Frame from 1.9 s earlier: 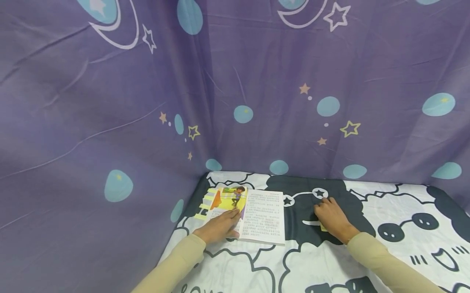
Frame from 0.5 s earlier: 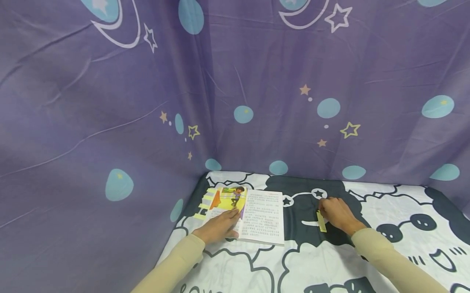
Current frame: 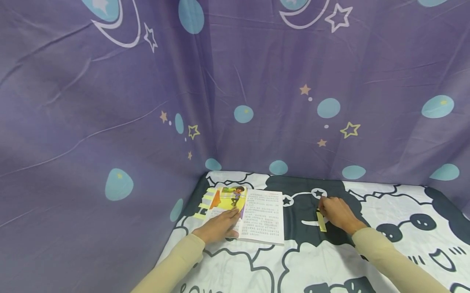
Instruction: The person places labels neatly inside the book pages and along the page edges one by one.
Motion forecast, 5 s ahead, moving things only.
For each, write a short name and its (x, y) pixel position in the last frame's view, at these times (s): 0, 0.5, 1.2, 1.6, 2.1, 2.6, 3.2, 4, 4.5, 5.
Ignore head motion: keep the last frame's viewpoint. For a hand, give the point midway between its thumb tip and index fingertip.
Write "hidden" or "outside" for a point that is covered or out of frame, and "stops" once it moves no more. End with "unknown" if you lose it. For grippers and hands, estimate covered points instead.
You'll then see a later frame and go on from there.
yellow sticky label: (319, 212) (316, 208) (303, 202) (293, 198) (286, 197) (281, 194) stops
right hand: (317, 209) (312, 208) (300, 204) (293, 200) (284, 196) (278, 194) (276, 197) (275, 197) stops

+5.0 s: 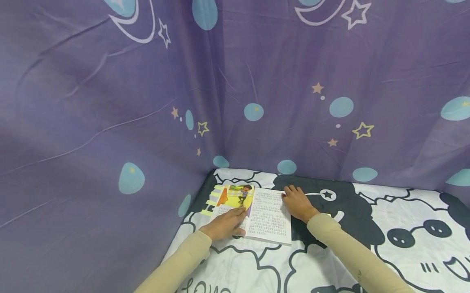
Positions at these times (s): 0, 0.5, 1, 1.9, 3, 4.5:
right hand: (280, 198) (284, 203) (300, 211) (318, 231) (324, 226) (324, 216)

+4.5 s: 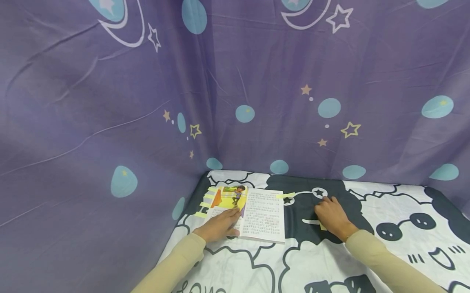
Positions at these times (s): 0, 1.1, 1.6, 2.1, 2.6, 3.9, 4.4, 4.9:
yellow sticky label: hidden hidden hidden hidden hidden (312, 206) (302, 204) (295, 204)
right hand: (316, 214) (315, 211) (316, 211) (318, 210) (318, 209) (309, 208) (301, 206) (293, 204)

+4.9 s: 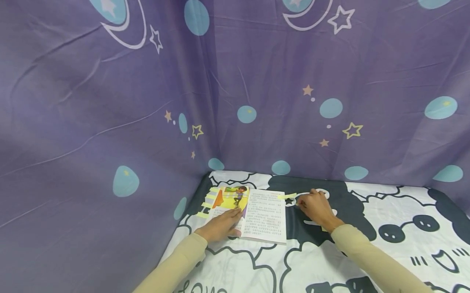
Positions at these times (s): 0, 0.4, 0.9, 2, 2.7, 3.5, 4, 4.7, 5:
yellow sticky label: (296, 204) (289, 205) (282, 204) (278, 206) (281, 206) (286, 206) stops
right hand: (294, 205) (288, 204) (281, 203) (276, 206) (274, 208) (283, 212) (297, 217) (307, 225) (312, 228)

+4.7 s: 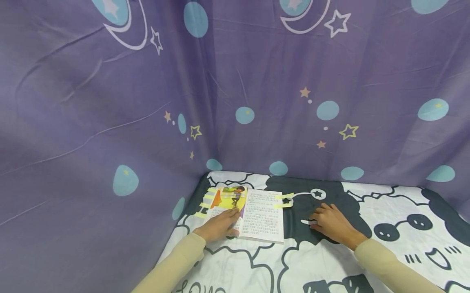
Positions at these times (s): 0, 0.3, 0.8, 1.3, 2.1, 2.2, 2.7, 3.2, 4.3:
right hand: (305, 224) (309, 227) (313, 229) (314, 228) (312, 220) (312, 218) (314, 216) (314, 213) (314, 210)

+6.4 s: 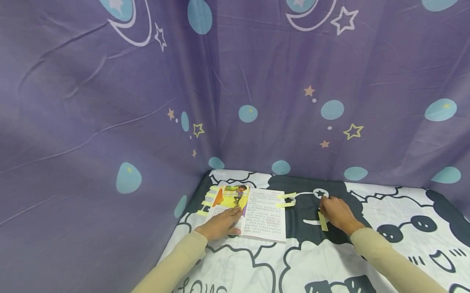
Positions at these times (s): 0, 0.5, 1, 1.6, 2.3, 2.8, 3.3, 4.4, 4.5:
yellow sticky label: (320, 212) (318, 211) (312, 209) (304, 210) (288, 211) (280, 214) (279, 215) hidden hidden
right hand: (318, 209) (316, 209) (309, 211) (302, 211) (286, 211) (277, 213) (275, 216) stops

